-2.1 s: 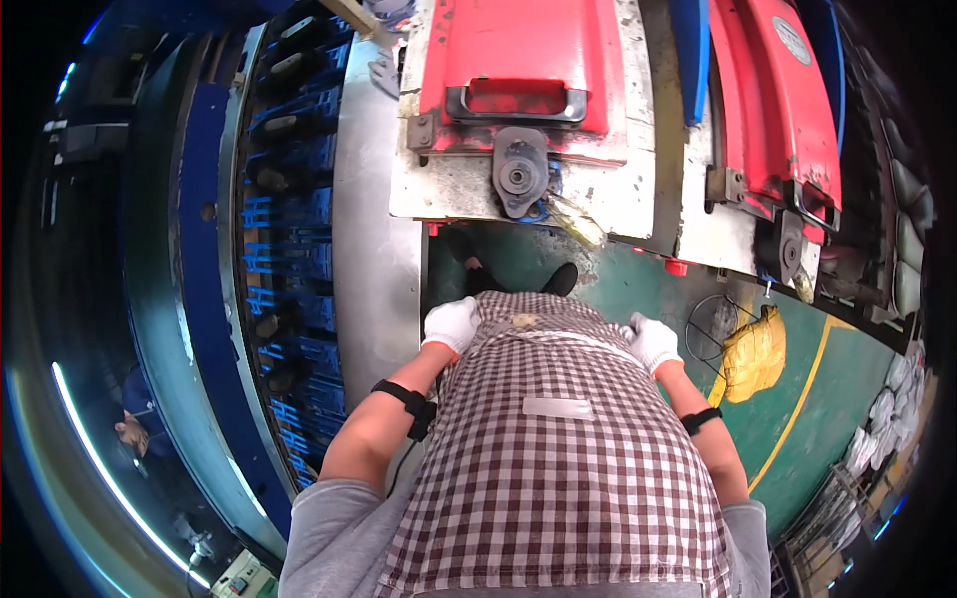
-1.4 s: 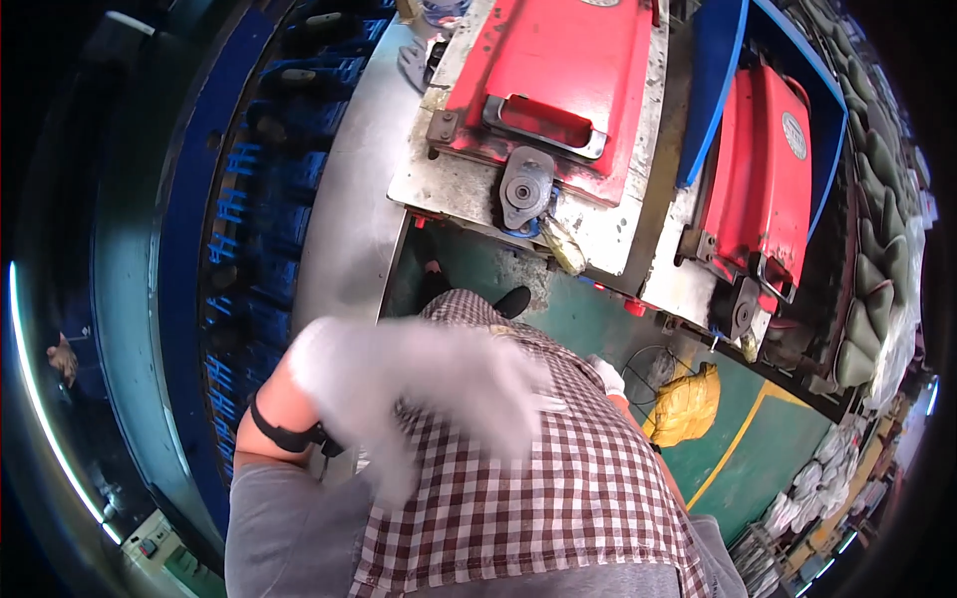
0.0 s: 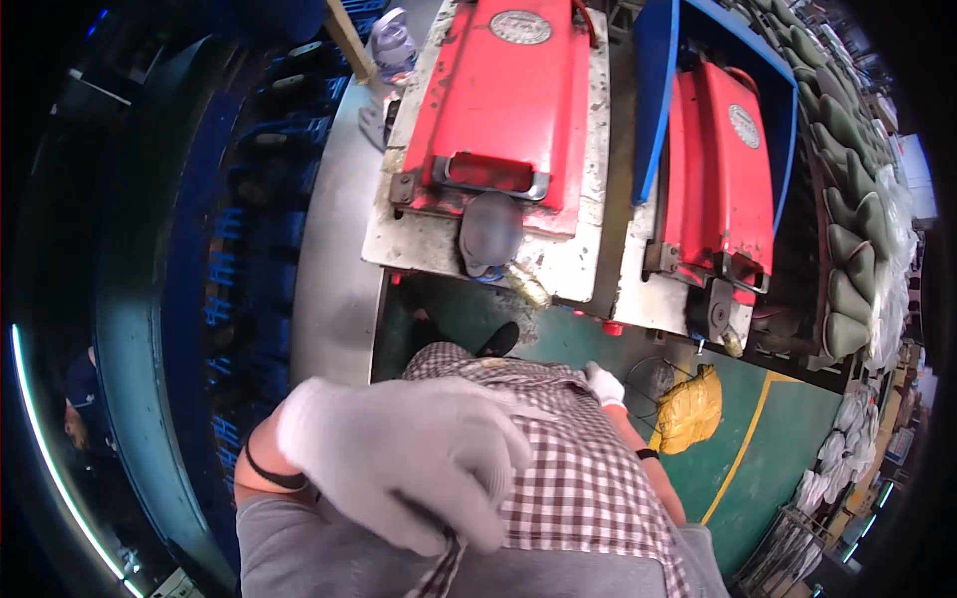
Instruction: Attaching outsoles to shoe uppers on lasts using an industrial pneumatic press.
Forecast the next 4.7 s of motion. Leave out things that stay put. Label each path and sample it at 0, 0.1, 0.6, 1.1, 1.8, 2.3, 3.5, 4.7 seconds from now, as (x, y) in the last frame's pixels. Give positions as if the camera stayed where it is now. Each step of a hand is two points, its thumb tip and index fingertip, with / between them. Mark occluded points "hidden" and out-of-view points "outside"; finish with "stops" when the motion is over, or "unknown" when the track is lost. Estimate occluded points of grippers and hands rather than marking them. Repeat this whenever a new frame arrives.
red press lid with handle: (505, 102) (505, 102) (504, 99) (495, 104) (516, 62) outside outside outside
metal latch with taped lever: (504, 257) (504, 257) (506, 264) (480, 267) stops
black shoe on last: hidden hidden hidden hidden hidden (498, 137) (275, 246) hidden
left hand: (470, 517)/(501, 508) (479, 403)/(515, 389) (523, 205)/(505, 194) (526, 210)/(500, 200) (561, 84)/(550, 56) outside (265, 230)/(258, 233) (256, 337)/(268, 325)
right hand: (579, 376)/(587, 377) (581, 371)/(589, 368) (510, 289)/(518, 274) (458, 295)/(454, 312) (537, 203)/(535, 200) (498, 130)/(529, 84) (481, 245)/(479, 223) (465, 237)/(467, 223)

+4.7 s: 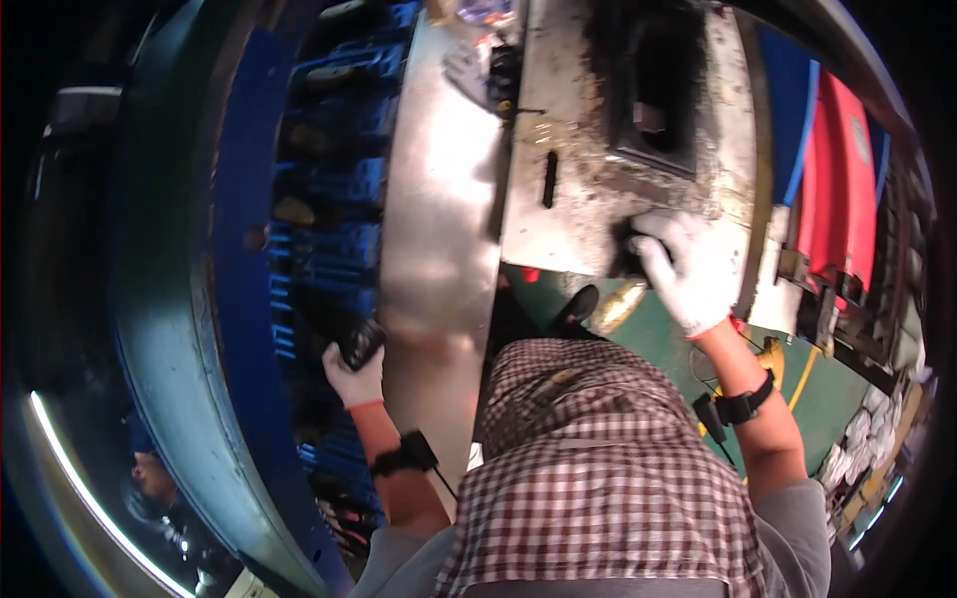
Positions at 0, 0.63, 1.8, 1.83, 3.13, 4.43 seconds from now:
red press lid with handle: (809, 7) (809, 7) (775, 49) (760, 47) (675, 73) (694, 74)
black shoe on last: (341, 329) (678, 88) hidden hidden hidden hidden
left hand: (330, 343)/(341, 325) (595, 162)/(530, 39) (819, 144)/(798, 111) (809, 157)/(785, 125) (729, 222)/(690, 185) (838, 238)/(838, 207)
right hand: (645, 243)/(645, 225) (679, 122)/(694, 75) (711, 246)/(703, 240) (700, 265)/(691, 260) (637, 427)/(598, 395) (559, 274)/(545, 246)

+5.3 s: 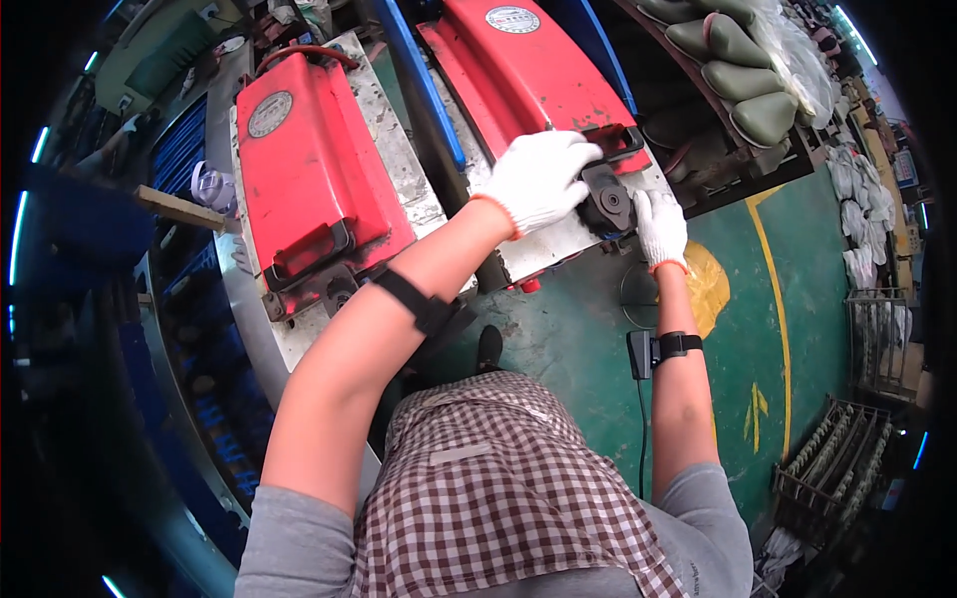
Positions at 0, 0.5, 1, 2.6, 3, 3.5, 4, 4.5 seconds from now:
red press lid with handle: (535, 78) (531, 70) outside hidden hidden hidden hidden hidden
metal latch with taped lever: (621, 209) (608, 218) hidden hidden (493, 237) (536, 256) (567, 271) (589, 282)
black shoe on last: hidden hidden (522, 90) (251, 421) hidden hidden hidden hidden
left hand: (583, 186)/(591, 153) (596, 160)/(616, 123) outside (238, 408)/(240, 410) (227, 398)/(215, 400) (551, 466)/(594, 441) (575, 384)/(578, 409) (545, 316)/(551, 345)
right hand: (637, 194)/(644, 196) (606, 251)/(618, 233) (527, 125)/(543, 80) (420, 164)/(417, 148) (368, 139)/(366, 124) (253, 147)/(242, 142) (283, 184)/(275, 180) (324, 156)/(318, 151)

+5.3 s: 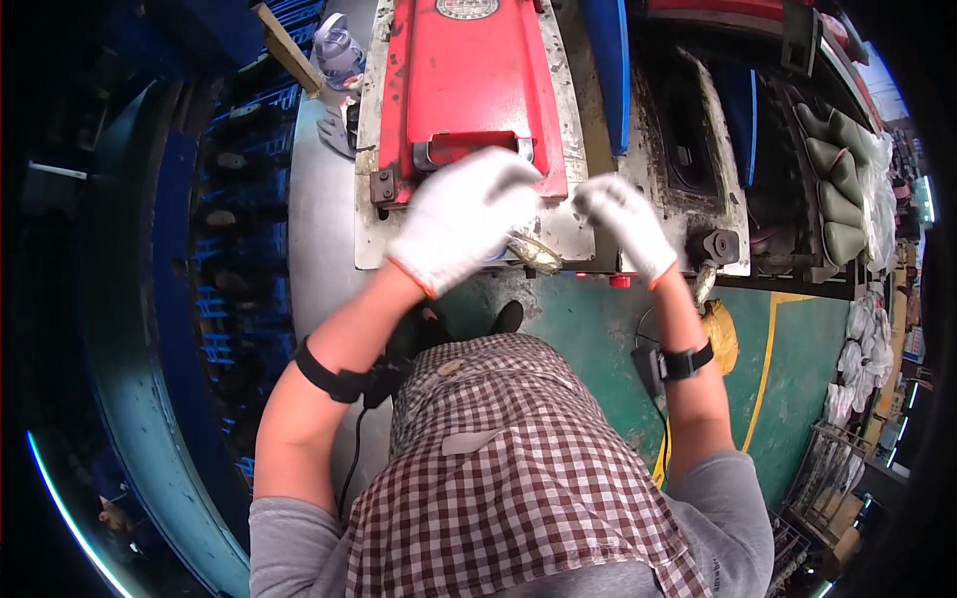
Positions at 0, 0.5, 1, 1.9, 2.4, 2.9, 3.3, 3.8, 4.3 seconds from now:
red press lid with handle: (748, 18) (748, 18) (748, 18) (748, 18) (748, 18) (748, 18) (748, 18) (768, 39) (762, 44)
metal latch with taped lever: (519, 244) (494, 231) (501, 238) (548, 234) (511, 239) (527, 230) (547, 217) stops
black shoe on last: hidden hidden hidden (264, 369) (264, 357) (559, 159) (698, 131) (686, 111) (684, 127)
left hand: (530, 200)/(530, 182) (503, 177)/(490, 166) (519, 183)/(495, 176) (233, 362)/(245, 355) (258, 382)/(273, 355) (531, 238)/(506, 178) (750, 83)/(730, 15) unknown
right hand: (588, 199)/(578, 196) (508, 240)/(511, 247) (508, 251)/(524, 234) (563, 259)/(562, 241) (525, 259)/(526, 246) (593, 239)/(595, 159) (696, 160)/(719, 130) (675, 142)/(698, 114) (682, 130)/(697, 114)

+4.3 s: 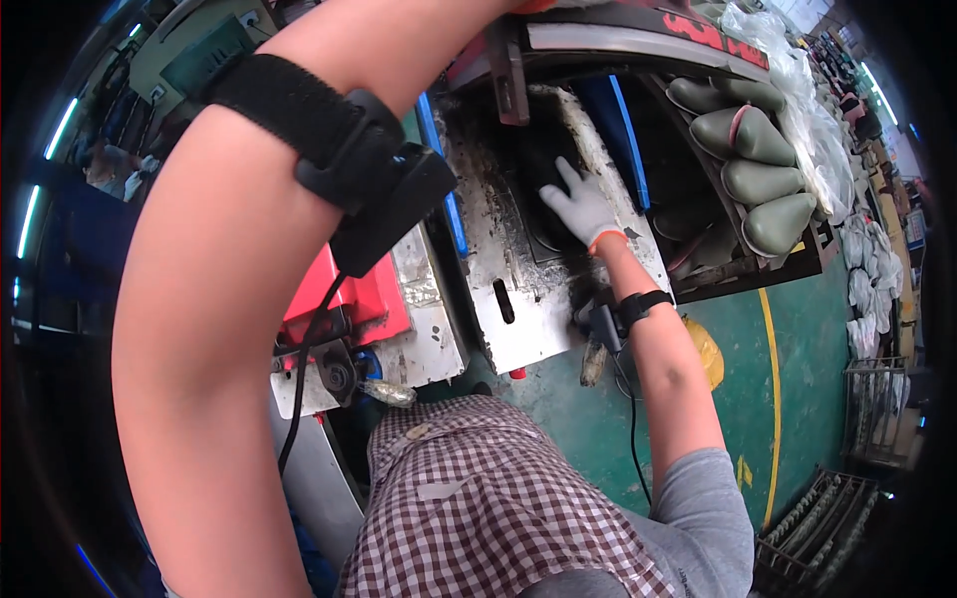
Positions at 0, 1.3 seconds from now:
red press lid with handle: (613, 36) (542, 160)
metal latch with taped lever: (594, 341) (617, 314)
left hand: outside (570, 293)/(602, 276)
right hand: (544, 191)/(564, 159) (658, 298)/(660, 291)

